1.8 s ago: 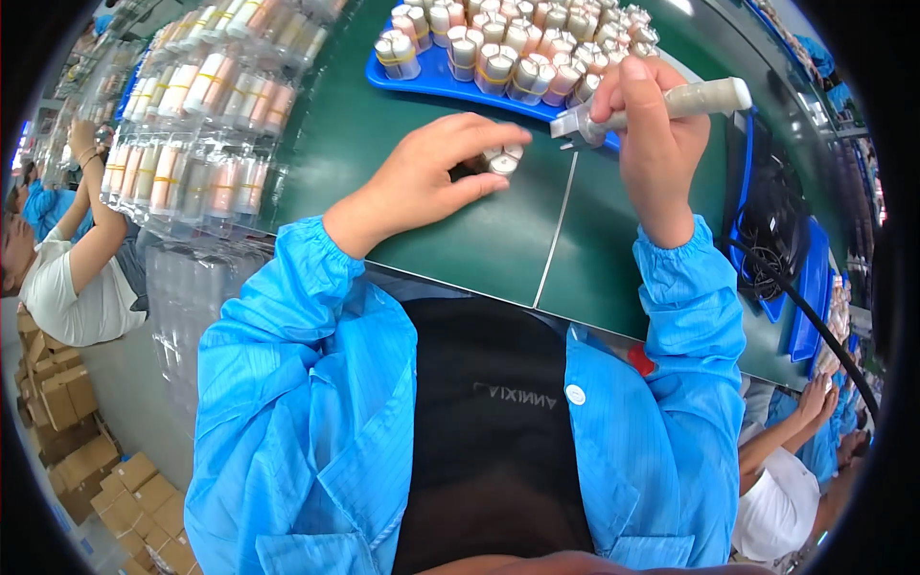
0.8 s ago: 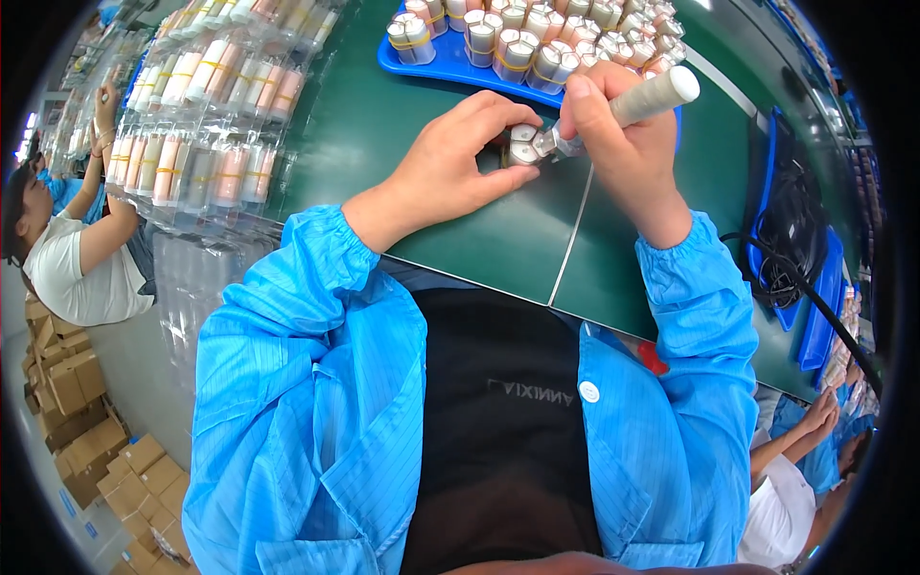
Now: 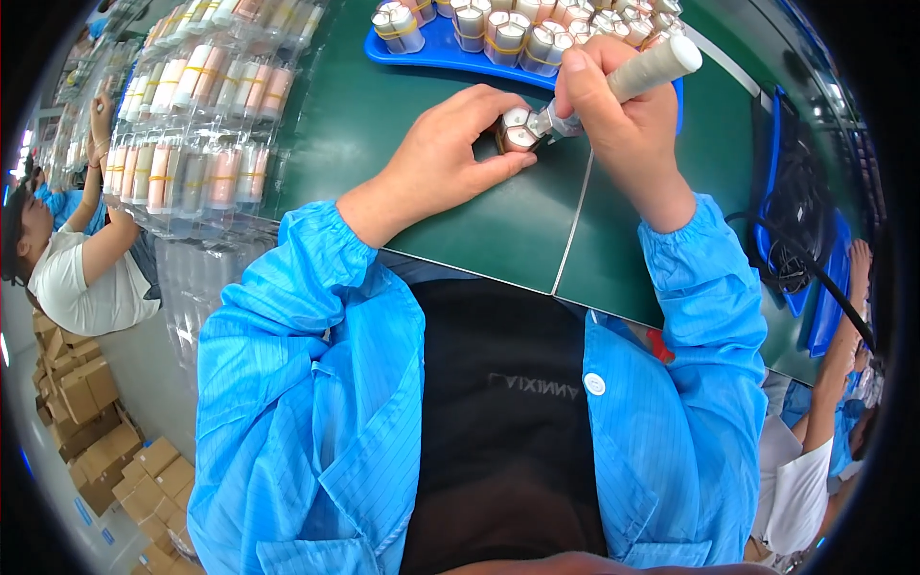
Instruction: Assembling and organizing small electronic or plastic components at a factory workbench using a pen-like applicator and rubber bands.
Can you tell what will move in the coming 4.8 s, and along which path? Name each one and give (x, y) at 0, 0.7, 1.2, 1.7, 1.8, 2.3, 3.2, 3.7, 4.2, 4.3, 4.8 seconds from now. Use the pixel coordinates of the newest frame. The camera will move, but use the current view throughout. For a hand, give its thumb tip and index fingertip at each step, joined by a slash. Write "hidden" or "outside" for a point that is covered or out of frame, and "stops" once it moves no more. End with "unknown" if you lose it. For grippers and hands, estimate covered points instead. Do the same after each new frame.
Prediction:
pen-like applicator tool with taped handle: (615, 88) (621, 78) (628, 78) (632, 71) (626, 73) (613, 75) (482, 255) (484, 260) (488, 246) (487, 241) (490, 237)
rubber-banded bundle of small tubes: (517, 131) (511, 128) (515, 126) (507, 124) (511, 126) (518, 127) (428, 64) (393, 86) outside outside hidden
left hand: (529, 161)/(526, 110) (524, 161)/(521, 109) (518, 156)/(522, 104) (519, 157)/(523, 99) (521, 155)/(527, 98) (521, 155)/(531, 101) (387, 47)/(463, 32) (352, 75)/(414, 43) unknown
right hand: (565, 61)/(569, 103) (576, 47)/(573, 89) (584, 45)/(580, 84) (615, 50)/(601, 84) (586, 41)/(578, 78) (570, 46)/(569, 86) (462, 237)/(497, 236) (464, 235)/(499, 236) (467, 238)/(501, 238) (466, 237)/(501, 238) (473, 232)/(492, 233)

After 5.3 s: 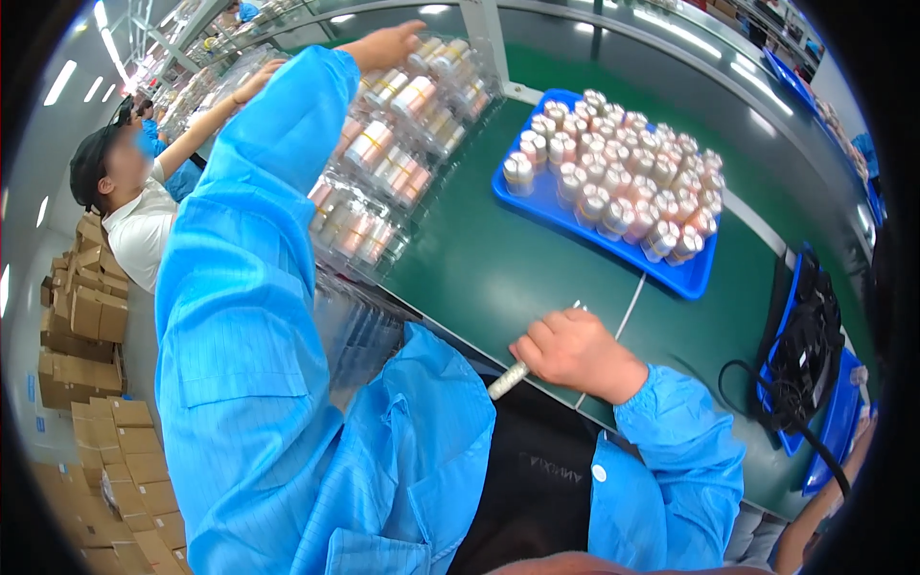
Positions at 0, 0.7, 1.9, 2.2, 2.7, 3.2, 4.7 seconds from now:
pen-like applicator tool with taped handle: (535, 356) (574, 296) (641, 263) (683, 261) (648, 254) (678, 247) (542, 347)
rubber-banded bundle of small tubes: (519, 174) (503, 161) (570, 279) (571, 282) (572, 279) (562, 275) (307, 30)
left hand: (367, 50)/(372, 38) (512, 172)/(497, 129) (575, 301)/(580, 259) (577, 307)/(586, 264) (577, 305)/(579, 261) (577, 306)/(586, 246) (316, 20)/(317, 7)
right hand: (534, 353)/(538, 354) (546, 296)/(567, 295) (599, 235)/(605, 266) (661, 222)/(646, 253) (614, 231)/(613, 266) (661, 215)/(648, 243) (539, 340)/(541, 339)

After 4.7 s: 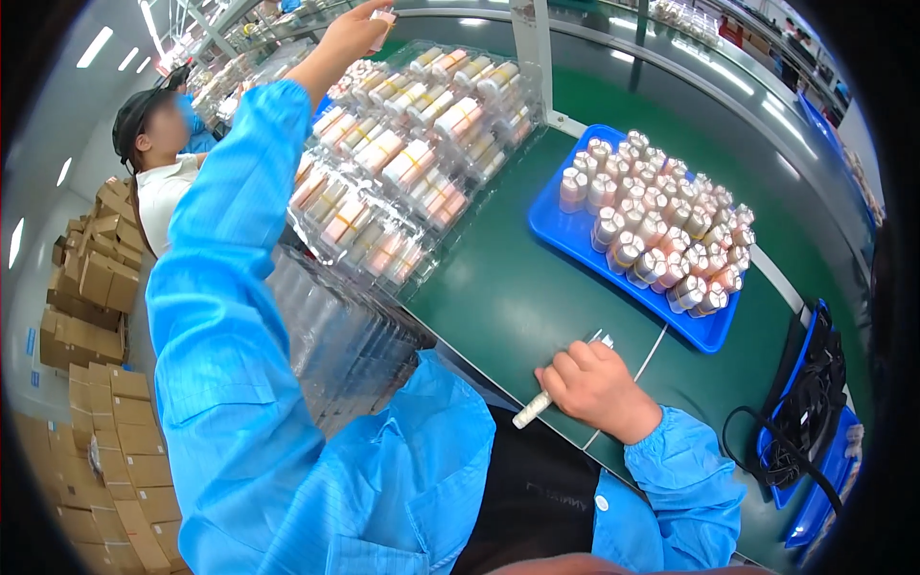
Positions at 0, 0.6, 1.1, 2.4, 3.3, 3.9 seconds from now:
pen-like applicator tool with taped handle: (561, 385) (564, 385) (568, 383) (354, 339) (481, 401) (514, 401)
clear plastic blister tray: (333, 323) (333, 323) (279, 339) (265, 344) (400, 135) (371, 163)
left hand: (389, 19)/(391, 6) (355, 49)/(357, 46) (308, 362)/(301, 351) (278, 357)/(279, 352) (477, 84)/(467, 76) (325, 237)/(320, 205)
right hand: (559, 378)/(561, 377) (554, 378)/(562, 382) (557, 366)/(575, 372) (360, 336)/(349, 326) (475, 397)/(457, 362) (506, 396)/(496, 368)

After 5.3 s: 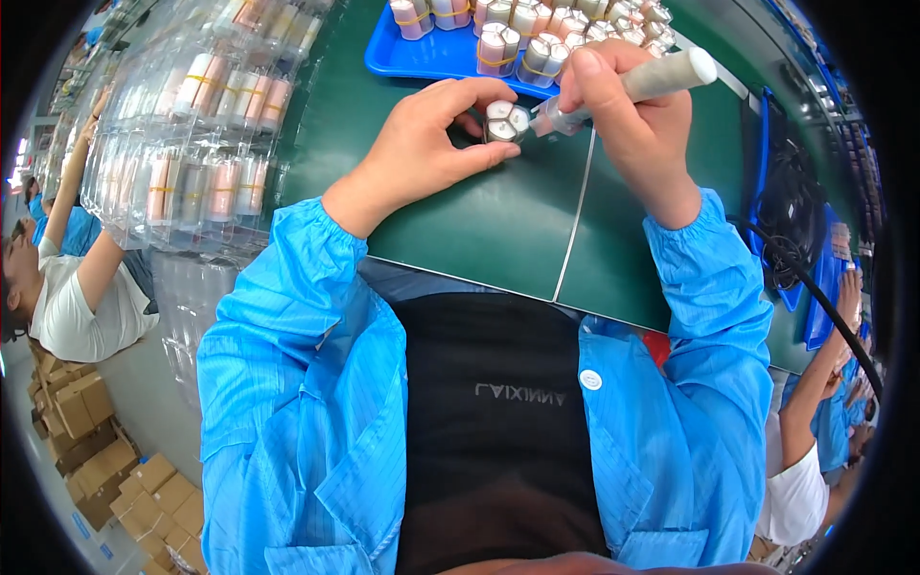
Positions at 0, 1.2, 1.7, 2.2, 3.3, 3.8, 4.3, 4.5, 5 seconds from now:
pen-like applicator tool with taped handle: (622, 89) (604, 56) (590, 71) (632, 49) (646, 51) (585, 88) (548, 150) (545, 151) (533, 179)
rubber-banded bundle of small tubes: (503, 124) (500, 134) (503, 132) (498, 137) (485, 117) (448, 80) (73, 201) (110, 197) hidden
left hand: (511, 150)/(512, 97) (512, 171)/(503, 109) (510, 158)/(516, 110) (499, 148)/(502, 83) (492, 113)/(497, 87) (412, 51)/(487, 51) (86, 205)/(49, 219) (127, 196)/(113, 184) (230, 138)/(208, 110)
right hand: (585, 55)/(576, 88) (581, 37)/(583, 89) (534, 55)/(541, 92) (599, 9)/(592, 58) (611, 9)/(594, 51) (520, 71)/(539, 104) (493, 140)/(527, 152) (490, 141)/(525, 152) (474, 169)/(510, 169)

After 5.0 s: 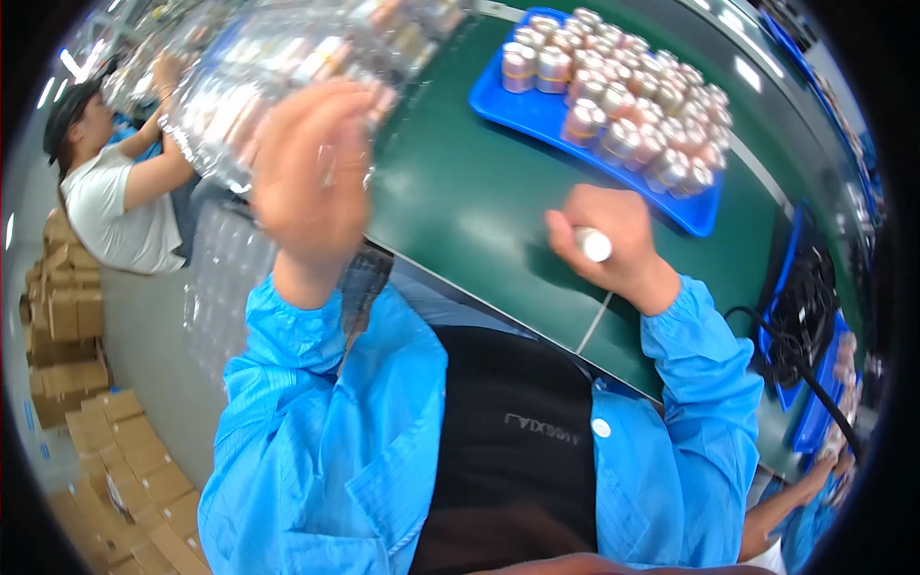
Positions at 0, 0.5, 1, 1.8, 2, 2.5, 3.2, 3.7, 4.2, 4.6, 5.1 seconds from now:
pen-like applicator tool with taped handle: (592, 241) (595, 248) (654, 177) (641, 164) (657, 164) (679, 158) (638, 163) (682, 152) (643, 157) (698, 167) (516, 290)
rubber-banded bundle of small tubes: (517, 66) (511, 65) (557, 198) (556, 199) (557, 200) (556, 202) (558, 203) (555, 202) (556, 197) (545, 183) (496, 130)
left hand: (366, 120)/(360, 87) (519, 77)/(503, 43) (560, 222)/(569, 177) (559, 221)/(564, 180) (560, 220)/(564, 178) (550, 218)/(571, 165) (561, 226)/(565, 185) (545, 219)/(567, 171) (562, 222)/(568, 178) (544, 174)/(560, 164) (479, 105)/(525, 103)
right hand: (546, 220)/(576, 229) (550, 221)/(582, 230) (621, 148)/(613, 172) (598, 143)/(598, 165) (622, 135)/(615, 161) (632, 117)/(622, 148) (602, 139)/(598, 168) (726, 158)/(697, 186) (661, 175)/(637, 191) (673, 132)/(653, 158) (521, 277)/(534, 277)

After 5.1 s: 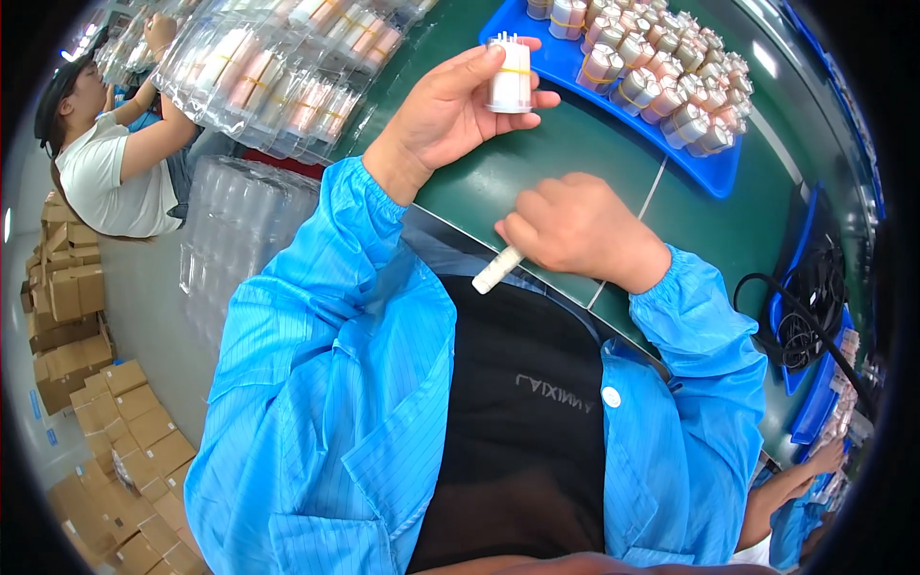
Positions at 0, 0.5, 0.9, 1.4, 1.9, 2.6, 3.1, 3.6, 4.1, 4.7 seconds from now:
pen-like applicator tool with taped handle: (526, 244) (544, 252) (533, 242) (551, 240) (716, 119) (672, 122) (725, 116) (685, 128) (684, 113) (719, 111)
rubber-banded bundle of small tubes: (509, 75) (156, 55) hidden hidden hidden hidden hidden hidden hidden hidden
rubber-banded bundle of small tubes: hidden outside outside (563, 3) (573, 142) (579, 151) stops
left hand: (491, 48)/(540, 50) (166, 56)/(143, 37) (225, 40)/(243, 18) (560, 11)/outside (573, 164)/(588, 123) (587, 180)/(595, 129) (581, 169)/(601, 127) (579, 168)/(593, 122) (587, 174)/(593, 123) (576, 159)/(604, 110)
right hand: (531, 231)/(546, 231) (523, 235)/(557, 241) (522, 222)/(555, 226) (533, 225)/(568, 229) (694, 75)/(677, 101) (634, 94)/(629, 126) (705, 76)/(688, 111) (658, 89)/(650, 120) (648, 83)/(651, 119) (732, 98)/(708, 120)

